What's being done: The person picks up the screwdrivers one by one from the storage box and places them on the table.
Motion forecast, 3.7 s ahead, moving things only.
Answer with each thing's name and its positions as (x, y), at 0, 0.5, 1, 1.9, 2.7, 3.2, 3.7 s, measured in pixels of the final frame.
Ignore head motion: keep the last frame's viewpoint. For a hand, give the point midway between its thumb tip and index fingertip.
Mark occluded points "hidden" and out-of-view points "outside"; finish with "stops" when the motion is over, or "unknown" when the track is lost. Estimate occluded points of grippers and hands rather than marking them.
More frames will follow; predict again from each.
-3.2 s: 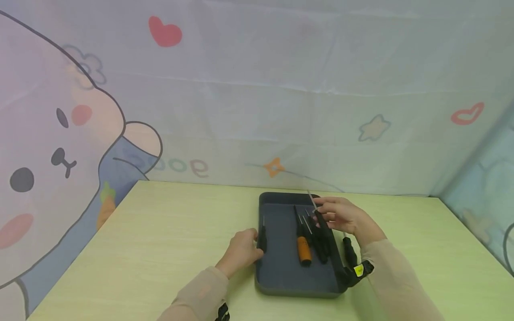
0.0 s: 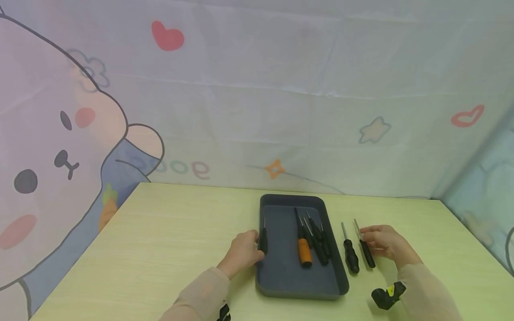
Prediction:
right hand: (353, 231) (352, 231) (352, 232) (354, 220) (327, 208) (312, 208) (303, 209)

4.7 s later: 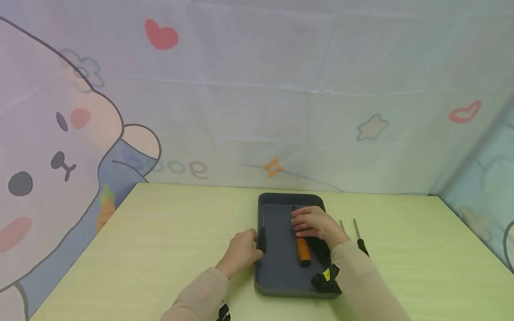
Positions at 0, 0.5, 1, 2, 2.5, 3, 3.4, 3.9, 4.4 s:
right hand: (289, 214) (284, 213) (279, 215) (272, 218) (267, 220) (261, 221) (260, 223) stops

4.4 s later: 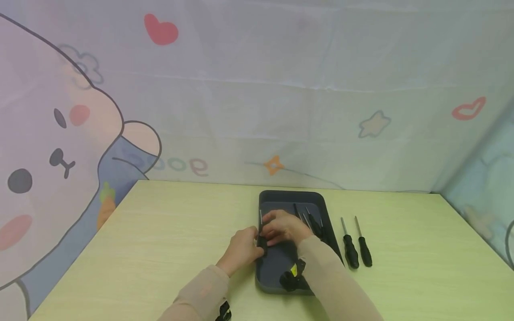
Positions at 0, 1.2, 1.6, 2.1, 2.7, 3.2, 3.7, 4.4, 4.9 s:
short black-handled screwdriver: (261, 232) (266, 231) (268, 229) (270, 224) (273, 219) (281, 214) (286, 214) (298, 214) (308, 214)
right hand: (260, 224) (262, 221) (265, 218) (266, 214) (270, 208) (277, 203) (282, 202) (293, 202) (301, 203)

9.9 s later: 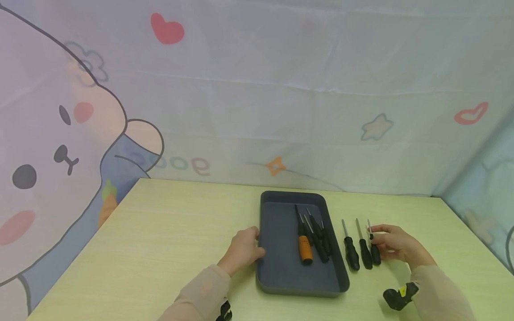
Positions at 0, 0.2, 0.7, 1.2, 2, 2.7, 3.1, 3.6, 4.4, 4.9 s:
left hand: (258, 241) (258, 241) (258, 241) (258, 241) (258, 241) (258, 241) (259, 241) (259, 241) (258, 231) (266, 225)
right hand: (362, 233) (363, 233) (364, 233) (366, 233) (356, 225) (332, 238) stops

